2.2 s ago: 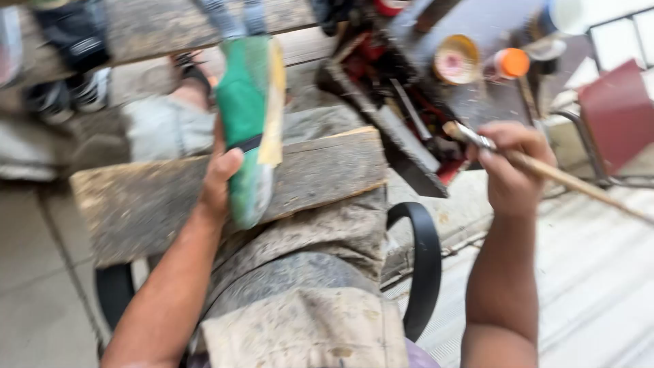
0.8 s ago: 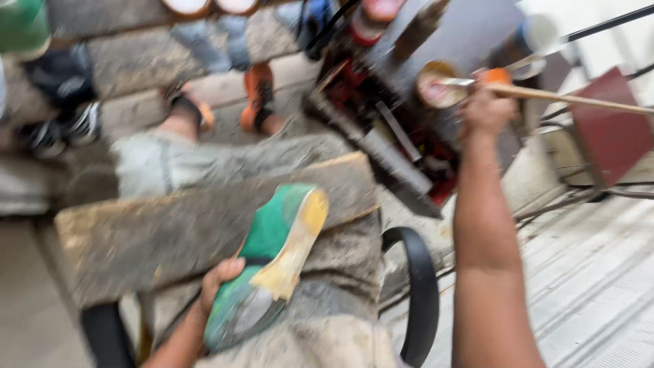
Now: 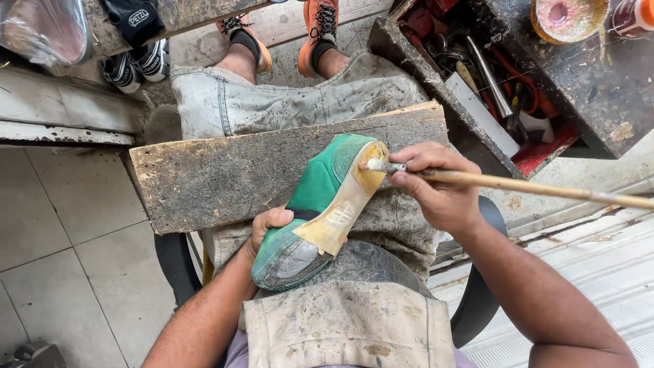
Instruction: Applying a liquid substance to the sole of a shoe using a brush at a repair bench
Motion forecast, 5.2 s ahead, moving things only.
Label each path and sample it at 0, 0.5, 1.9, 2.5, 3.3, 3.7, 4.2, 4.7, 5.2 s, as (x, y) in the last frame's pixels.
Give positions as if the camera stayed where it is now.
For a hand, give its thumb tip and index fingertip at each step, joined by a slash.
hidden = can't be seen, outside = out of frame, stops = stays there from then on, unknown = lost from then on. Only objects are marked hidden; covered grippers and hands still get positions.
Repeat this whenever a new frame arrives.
long wooden-handled brush: (516, 185) (524, 167) (514, 187) (521, 185) (536, 138) outside outside outside (476, 164)
left hand: (296, 216)/(330, 194) (298, 218)/(331, 192) (298, 220)/(334, 196) (298, 219)/(334, 195) (296, 220)/(334, 196) (284, 213)/(338, 218) (284, 211)/(338, 209) (295, 210)/(325, 209) (304, 212)/(328, 176)
right hand: (395, 175)/(412, 170) (413, 149)/(429, 150) (392, 162)/(408, 167) (403, 154)/(418, 160) (420, 126)/(437, 126) (572, 47)/(589, 39) (600, 0)/outside outside (383, 192)/(397, 177)

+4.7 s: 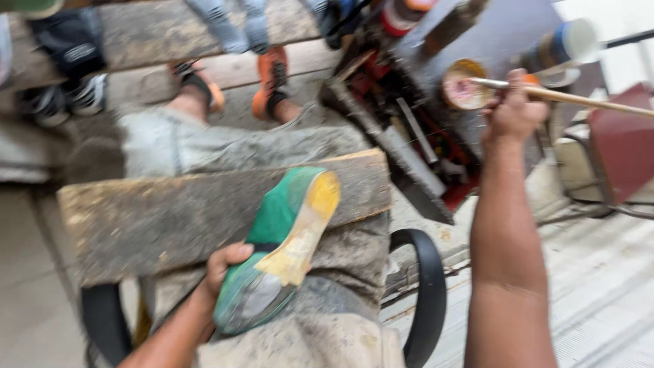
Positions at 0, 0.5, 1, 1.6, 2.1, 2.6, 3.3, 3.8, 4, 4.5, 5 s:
green sneaker: (279, 248) (283, 241) (286, 241) (287, 237) (287, 237) (284, 242) (288, 243) (283, 243) (284, 243) (284, 239) (282, 244)
long wooden-handled brush: (567, 98) (412, 201) (414, 203) (389, 315) (356, 343) (420, 274) (434, 195) (424, 201) (420, 224) (426, 197) (580, 118)
left hand: (248, 250)/(279, 247) (259, 251)/(282, 215) (260, 254)/(280, 215) (262, 255)/(276, 211) (263, 255)/(275, 210) (260, 255)/(278, 214) (261, 254)/(281, 219) (261, 253)/(281, 218) (262, 254)/(281, 218) (263, 252)/(282, 215) (246, 253)/(303, 236)
right hand: (517, 70)/(514, 85) (335, 228)/(347, 213) (334, 208)/(353, 203) (286, 289)/(300, 290) (278, 295)/(282, 302) (324, 231)/(330, 241) (352, 179)/(367, 179) (328, 206)/(345, 201) (322, 237)/(336, 240) (344, 187)/(361, 190) (500, 106)/(505, 102)

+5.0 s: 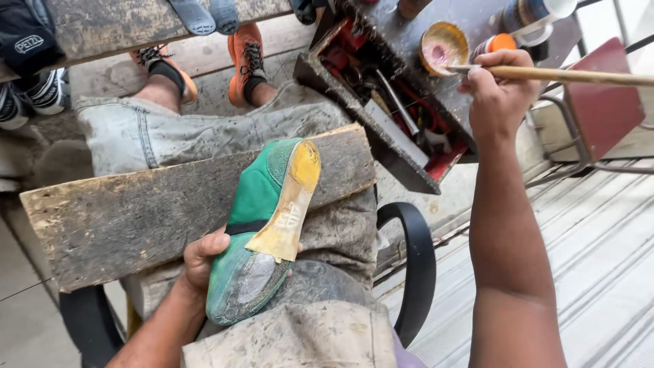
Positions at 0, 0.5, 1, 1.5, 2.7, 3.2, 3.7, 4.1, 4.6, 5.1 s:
green sneaker: (264, 230) (266, 230) (276, 223) (276, 220) (259, 205) (260, 200) (262, 203) (261, 204) (264, 203) (252, 202)
long wooden-handled brush: (557, 75) (564, 20) (454, 93) (394, 254) (405, 283) (403, 318) (406, 276) (408, 261) (404, 270) (388, 304)
left hand: (225, 242)/(285, 220) (231, 240)/(287, 229) (254, 240)/(278, 214) (264, 238)/(263, 200) (267, 257)/(227, 193) (267, 253)/(225, 192) (262, 259)/(218, 195) (267, 256)/(223, 191) (268, 261)/(226, 196) (257, 247)/(221, 188)
right hand: (477, 70)/(482, 65) (457, 45)/(463, 43) (466, 93)/(457, 95) (317, 261)/(337, 250) (333, 280)/(356, 268) (322, 317)/(339, 313) (335, 279)/(357, 266) (338, 259)/(360, 251) (330, 277)/(353, 265) (315, 309)/(331, 303)

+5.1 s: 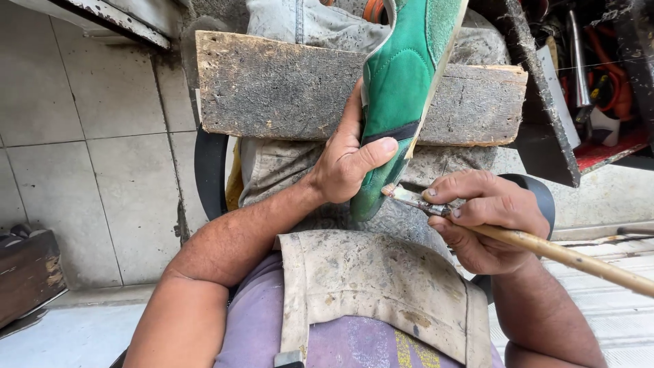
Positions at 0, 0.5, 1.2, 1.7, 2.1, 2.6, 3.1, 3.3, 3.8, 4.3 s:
green sneaker: (402, 97) (397, 93) (396, 92) (397, 91) (399, 91) (408, 103) (407, 113) (412, 110) (413, 107) (410, 113)
long wooden-handled brush: (531, 243) (527, 247) (525, 228) (533, 217) (529, 236) (569, 209) (585, 180) (575, 181) (513, 215) (545, 207)
left hand: (390, 144)/(372, 74) (388, 133)/(379, 80) (390, 131)/(373, 65) (391, 134)/(372, 66) (390, 134)/(376, 69) (387, 145)/(391, 85) (391, 151)/(388, 89) (387, 151)/(392, 91) stops
right hand: (436, 220)/(457, 220) (436, 219)/(458, 223) (425, 223)/(453, 216) (444, 200)/(476, 196) (423, 226)/(442, 224) (470, 181)/(492, 196) (482, 150)/(513, 161) (481, 165)/(510, 160) (413, 225)/(433, 220) (410, 216)/(436, 206)

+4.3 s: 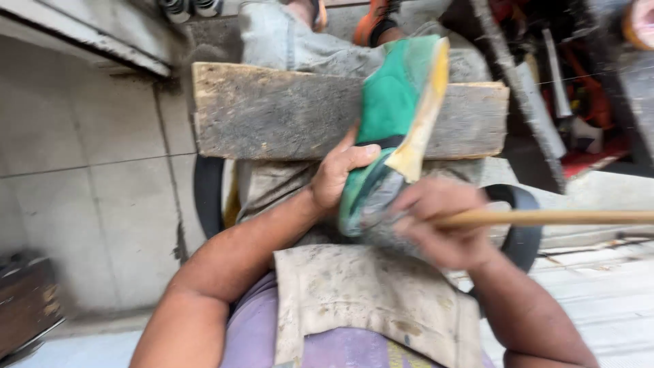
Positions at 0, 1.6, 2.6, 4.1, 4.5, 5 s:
green sneaker: (393, 133) (404, 120) (397, 104) stops
long wooden-handled brush: (516, 218) (633, 145) (577, 201) (571, 228) (551, 271) (504, 294)
left hand: (376, 153)/(377, 116) (397, 126)/(408, 99) (405, 118)/(366, 58) (405, 125)/(365, 67) (399, 119)/(369, 67) (405, 107)/(375, 72)
right hand: (395, 230)/(418, 220) (643, 146)/(629, 137) (475, 181)/(505, 173) (466, 197)/(496, 195) (447, 224)/(472, 223) (423, 230)/(434, 246)

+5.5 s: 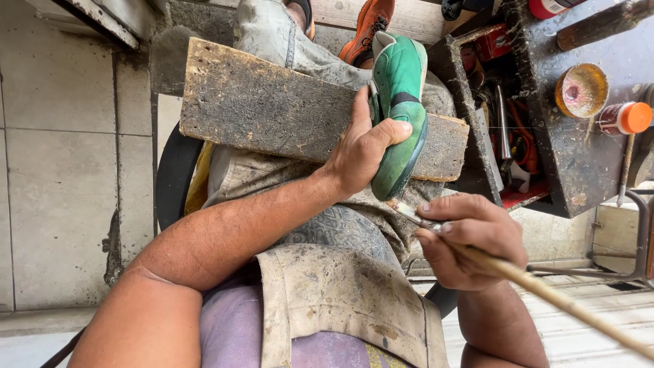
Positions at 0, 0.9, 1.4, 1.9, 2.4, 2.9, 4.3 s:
green sneaker: (400, 112) (412, 117) (420, 132) (422, 133) (419, 132) (416, 146) (381, 110)
long wooden-handled brush: (526, 280) (576, 196) (555, 257) (571, 221) (518, 264) (540, 223) outside
left hand: (407, 122)/(372, 81) (408, 155)/(391, 83) (384, 150)/(405, 98) (389, 163)/(404, 105) (392, 158)/(404, 105) (378, 149)/(405, 141) (365, 163)/(369, 59)
right hand: (425, 233)/(443, 237) (478, 169)/(508, 168) (453, 188)/(479, 199) (477, 188)/(505, 195) (430, 233)/(449, 234) (444, 200)/(463, 205) (633, 97)/(645, 107)

